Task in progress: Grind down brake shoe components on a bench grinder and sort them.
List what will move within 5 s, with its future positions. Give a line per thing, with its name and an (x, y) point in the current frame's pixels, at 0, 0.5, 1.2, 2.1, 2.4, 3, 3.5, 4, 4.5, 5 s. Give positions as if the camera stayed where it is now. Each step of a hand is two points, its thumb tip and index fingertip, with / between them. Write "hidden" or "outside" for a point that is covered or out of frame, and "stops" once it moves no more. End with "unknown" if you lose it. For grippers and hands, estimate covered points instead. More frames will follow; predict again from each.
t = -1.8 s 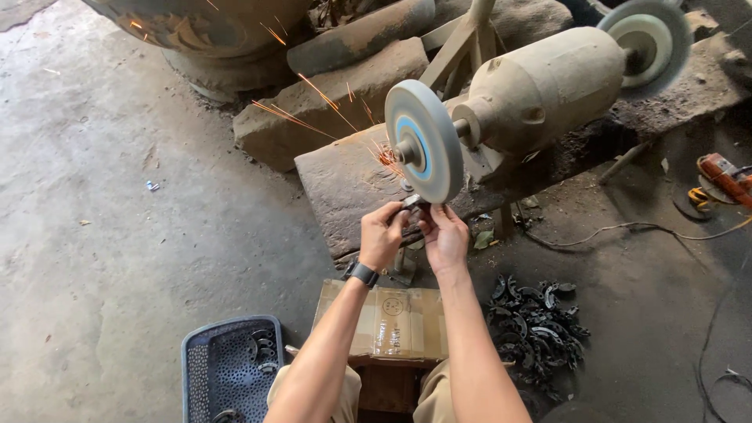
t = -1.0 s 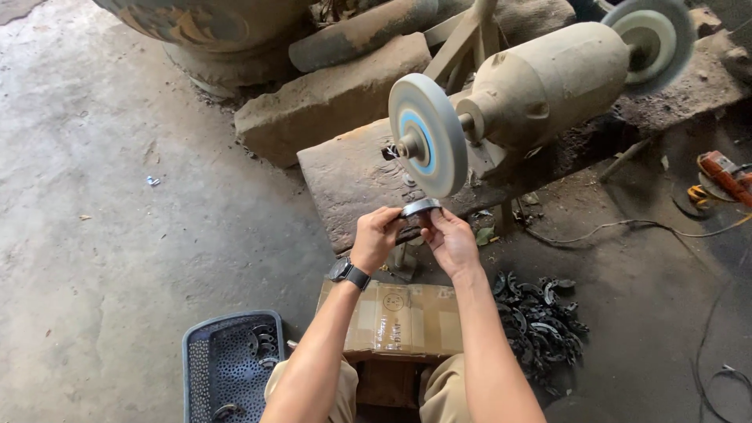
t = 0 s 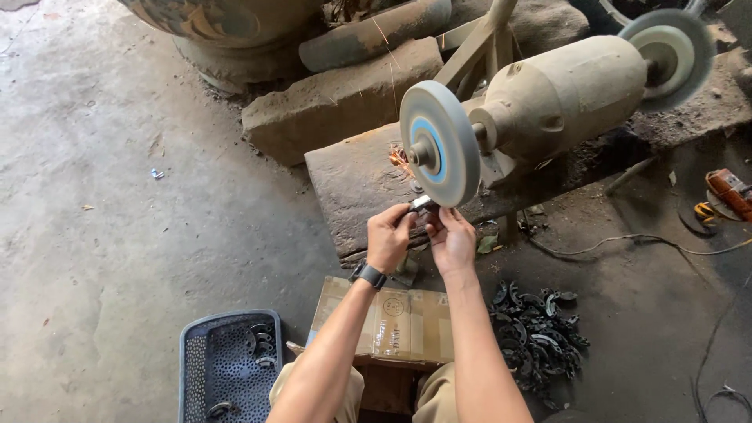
left hand: (414, 215)/(414, 208) (406, 215)/(406, 209) (412, 223)/(412, 216) (408, 222)/(408, 214) (393, 221)/(394, 211) (401, 217)/(399, 208) (394, 219)/(395, 210) stops
right hand: (447, 206)/(440, 201) (438, 203)/(432, 199) (439, 204)/(432, 202) (438, 203)/(432, 201) (429, 209)/(422, 205) stops

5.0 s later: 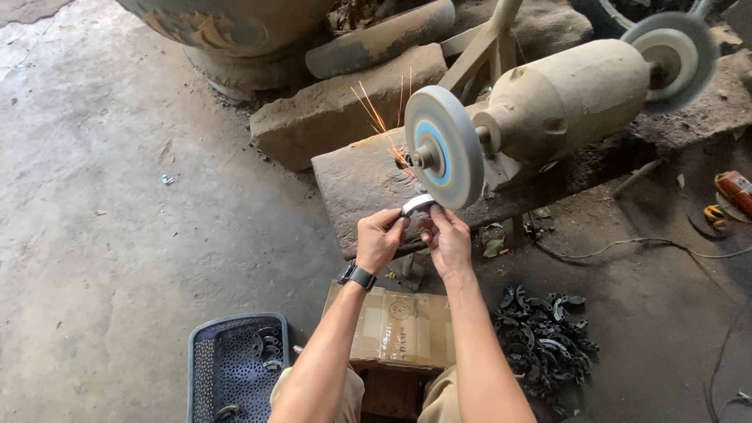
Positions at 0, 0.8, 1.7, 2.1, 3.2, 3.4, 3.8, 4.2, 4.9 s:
left hand: (404, 220)/(406, 213) (400, 217)/(400, 207) (386, 224)/(385, 215) (394, 219)/(396, 210) (396, 219)/(397, 210) (396, 215)/(399, 206) (397, 215)/(397, 205) (382, 218)/(384, 208) (423, 222)/(425, 216)
right hand: (436, 207)/(431, 204) (432, 205)/(426, 201) (419, 211)/(413, 208) (424, 205)/(418, 201) (430, 206)/(424, 201) (427, 204)/(422, 201) (430, 204)/(424, 201) (420, 210)/(413, 206) (456, 208)/(450, 202)

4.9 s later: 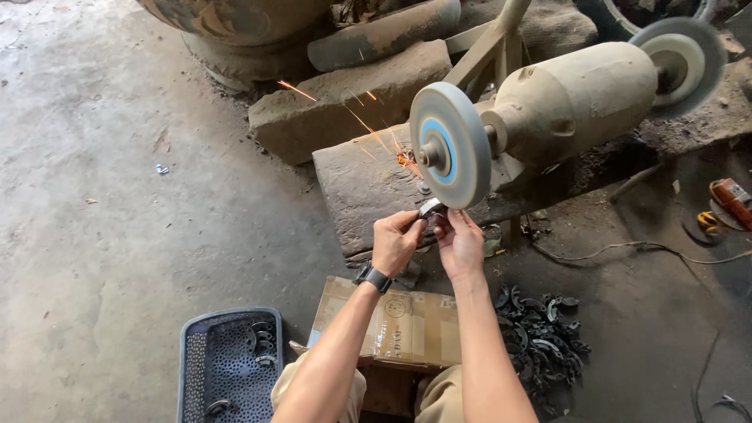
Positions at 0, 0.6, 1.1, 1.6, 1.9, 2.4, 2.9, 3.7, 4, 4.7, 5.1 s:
curved brake shoe with shiny ground face: (431, 207) (422, 207) (448, 213) (450, 212) (443, 207) (418, 205) (452, 210) (423, 207) (435, 207) (435, 206) (418, 209)
left hand: (422, 222)/(423, 217) (402, 221)/(403, 212) (438, 213)/(437, 209) (442, 212)/(442, 209) (438, 215)/(439, 215) (402, 220)/(402, 213) (445, 215)/(444, 210) (403, 224)/(406, 216) (424, 218)/(423, 209) (429, 216)/(427, 208) (401, 226)/(400, 217)
right hand: (454, 208)/(448, 203) (441, 211)/(433, 205) (475, 207)/(467, 203) (478, 205)/(467, 202) (473, 204)/(462, 201) (438, 208)/(431, 204) (482, 204)/(472, 201) (441, 208)/(432, 204) (461, 209)/(452, 205) (462, 204)/(453, 202) (434, 212)/(426, 208)

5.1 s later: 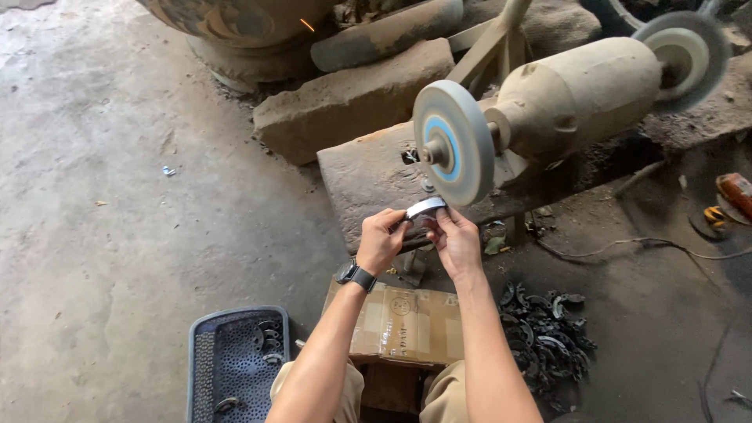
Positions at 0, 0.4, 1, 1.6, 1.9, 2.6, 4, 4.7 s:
left hand: (409, 222)/(407, 214) (424, 220)/(424, 212) (404, 215)/(405, 205) (409, 213)/(408, 204) (409, 210)/(409, 201) (399, 215)/(398, 206) (408, 209)/(408, 201) (400, 213)/(402, 201)

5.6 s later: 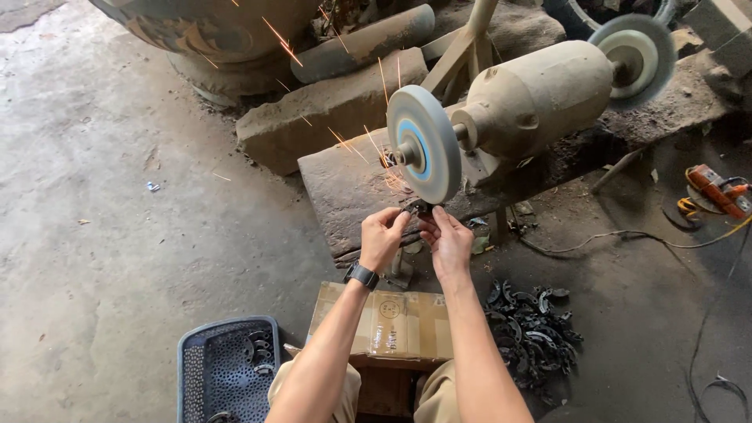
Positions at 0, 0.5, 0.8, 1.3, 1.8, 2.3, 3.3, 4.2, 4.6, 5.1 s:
curved brake shoe with shiny ground face: (418, 208) (411, 208) (415, 210) (423, 205) (409, 209) (422, 209) (425, 208) (389, 394) (185, 382) (269, 374)
left hand: (407, 214)/(407, 215) (404, 227)/(408, 233) (390, 219)/(398, 204) (403, 212)/(408, 203) (389, 222)/(391, 213) (407, 222)/(406, 213) (422, 220)/(423, 219) (393, 362)/(394, 344) (258, 342)/(253, 331) (288, 373)/(284, 376)
right hand: (439, 210)/(431, 210) (428, 207)/(421, 207) (433, 215)/(425, 210) (443, 211)/(436, 205) (427, 212)/(422, 206) (441, 211)/(435, 209) (451, 202)/(446, 201) (400, 310)/(382, 309) (372, 292)/(363, 287) (369, 300)/(367, 289)

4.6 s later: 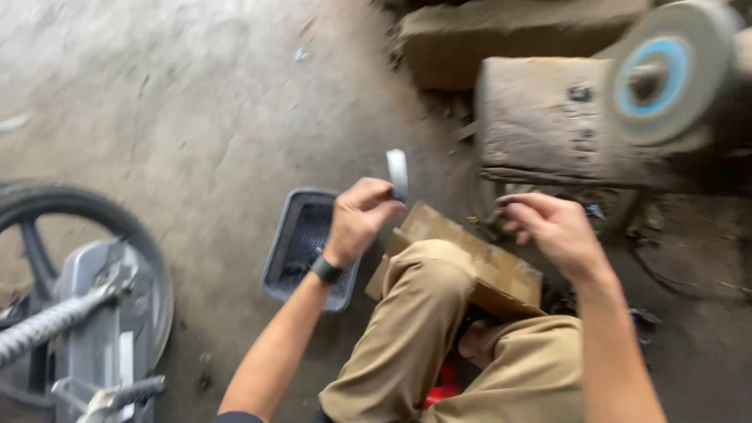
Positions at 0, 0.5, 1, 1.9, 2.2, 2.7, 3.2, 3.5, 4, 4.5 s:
curved brake shoe with shiny ground face: (398, 174) (335, 279) hidden hidden hidden hidden hidden hidden (335, 307) (335, 307)
dark curved brake shoe: hidden hidden hidden hidden hidden (539, 314) (647, 294) (628, 258) (590, 214) (582, 205)
left hand: (396, 206)/(395, 195) (345, 277)/(340, 279) (343, 255)/(336, 252) (628, 307)/(631, 295) (607, 305)/(615, 291) (599, 304)/(611, 291) (601, 287)/(598, 273) (594, 270)/(596, 251) (572, 217)/(573, 209) (579, 202)/(579, 195)
right hand: (513, 208)/(502, 203) (482, 227)/(479, 220) (469, 234)/(471, 224) (600, 351)/(598, 348) (562, 333)/(565, 329) (538, 320)/(540, 320) (650, 299)/(656, 293) (627, 269)/(638, 248) (605, 229)/(598, 222) (602, 219)/(592, 210)

